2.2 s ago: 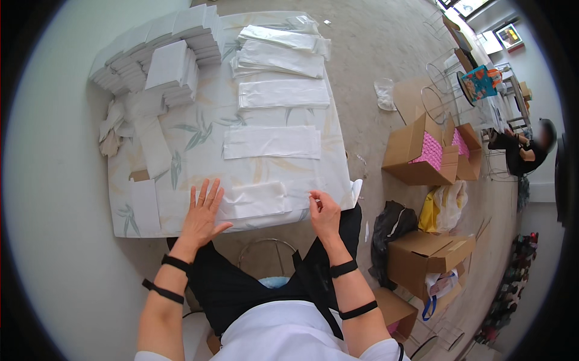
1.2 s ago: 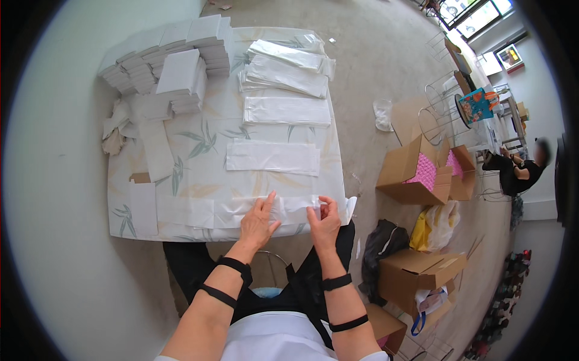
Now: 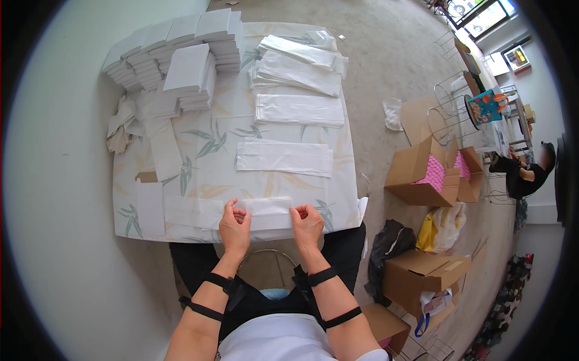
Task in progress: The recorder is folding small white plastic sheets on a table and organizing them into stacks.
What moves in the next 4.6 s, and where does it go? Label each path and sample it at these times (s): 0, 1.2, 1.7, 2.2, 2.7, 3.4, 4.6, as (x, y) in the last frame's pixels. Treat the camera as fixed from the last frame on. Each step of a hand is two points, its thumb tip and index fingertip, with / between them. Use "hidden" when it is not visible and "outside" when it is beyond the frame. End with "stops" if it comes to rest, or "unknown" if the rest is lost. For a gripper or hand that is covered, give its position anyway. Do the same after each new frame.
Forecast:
translucent plastic sleeve: (206, 213) (210, 213) (203, 207) (209, 209) (219, 215) (283, 211) (291, 207)
left hand: (248, 215)/(236, 201) (194, 216)/(183, 209) (179, 213)/(173, 215) (183, 211)/(175, 210) (239, 241)/(235, 238) (231, 236)/(236, 214) (232, 238)/(241, 218)
right hand: (292, 209)/(297, 213) (312, 217)/(313, 222) (275, 249)/(277, 250) (231, 251)/(231, 247) (234, 223)/(241, 220) (311, 211)/(311, 208) (325, 210)/(338, 205)

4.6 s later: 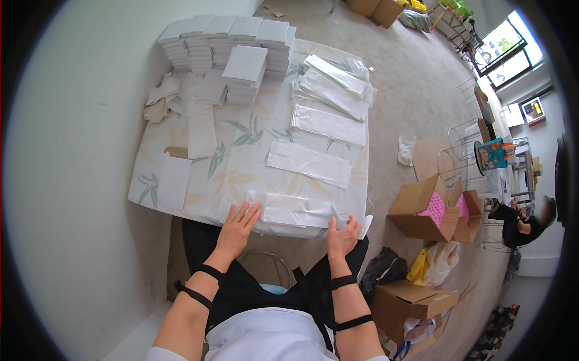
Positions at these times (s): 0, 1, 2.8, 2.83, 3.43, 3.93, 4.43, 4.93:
translucent plastic sleeve: (306, 210) (309, 213) (325, 214) (325, 214) (327, 214) (319, 213) (322, 213) (326, 212)
left hand: (245, 228)/(258, 211) (258, 209)/(253, 209) (265, 218)/(256, 215) (265, 218)/(257, 214) (267, 216)/(262, 218) (267, 218)/(263, 220) (266, 221)/(259, 219) (277, 219)/(275, 207)
right hand: (335, 219)/(348, 217) (275, 210)/(275, 204) (297, 210)/(304, 211) (298, 209)/(303, 210) (299, 205)/(304, 205) (274, 201)/(277, 194) (276, 194)/(279, 190) (306, 223)/(317, 216)

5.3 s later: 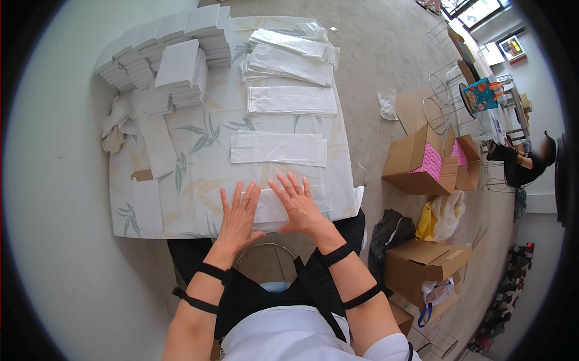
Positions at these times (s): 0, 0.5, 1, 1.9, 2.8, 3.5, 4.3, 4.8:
long white plastic sheet: (279, 149) (279, 149) (279, 149) (279, 150) (289, 147) (231, 215) (179, 274) (210, 259)
left hand: (263, 231)/(257, 187) (262, 221)/(256, 192) (255, 213)/(253, 204) (240, 157)/(232, 160) (238, 160)/(238, 153) (193, 230)/(199, 223) (144, 271)/(155, 254) (159, 262)/(164, 252)
right hand: (283, 222)/(272, 182) (289, 213)/(293, 188) (284, 210)/(293, 212) (263, 156)/(264, 154) (288, 162)/(270, 162) (294, 209)/(284, 208) (228, 263)/(218, 235) (255, 241)/(252, 237)

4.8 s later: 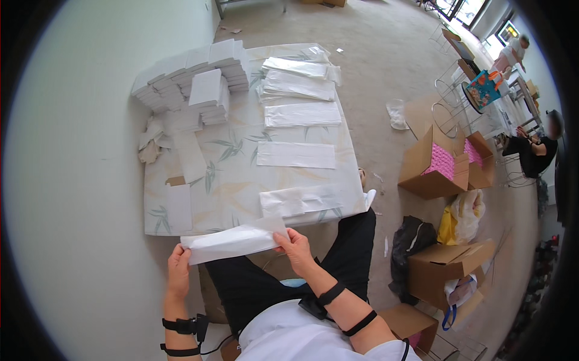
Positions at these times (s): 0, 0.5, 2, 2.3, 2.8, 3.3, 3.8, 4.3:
long white plastic sheet: (233, 241) (258, 211) (264, 207) stops
left hand: (187, 249)/(193, 242) (213, 213)/(215, 213) (293, 216)/(292, 210) (297, 220)/(288, 212) (289, 215)/(288, 215) stops
right hand: (275, 233)/(273, 232) (300, 208)/(301, 210) (303, 205)/(303, 205) (305, 205)/(301, 201) (297, 218)/(297, 210) (292, 224)/(295, 211) (296, 218)/(300, 213) (304, 208)/(309, 209)

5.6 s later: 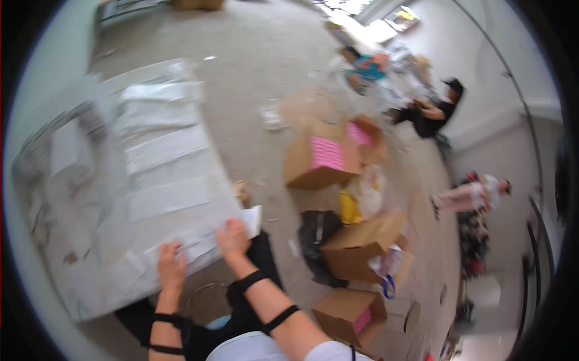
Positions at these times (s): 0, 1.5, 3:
long white plastic sheet: (192, 248) (175, 252) (174, 253)
left hand: (179, 257)/(177, 250) (162, 257)/(148, 249) (121, 280)/(122, 285)
right hand: (220, 230)/(227, 226) (201, 241)/(205, 240) (190, 272)/(193, 271)

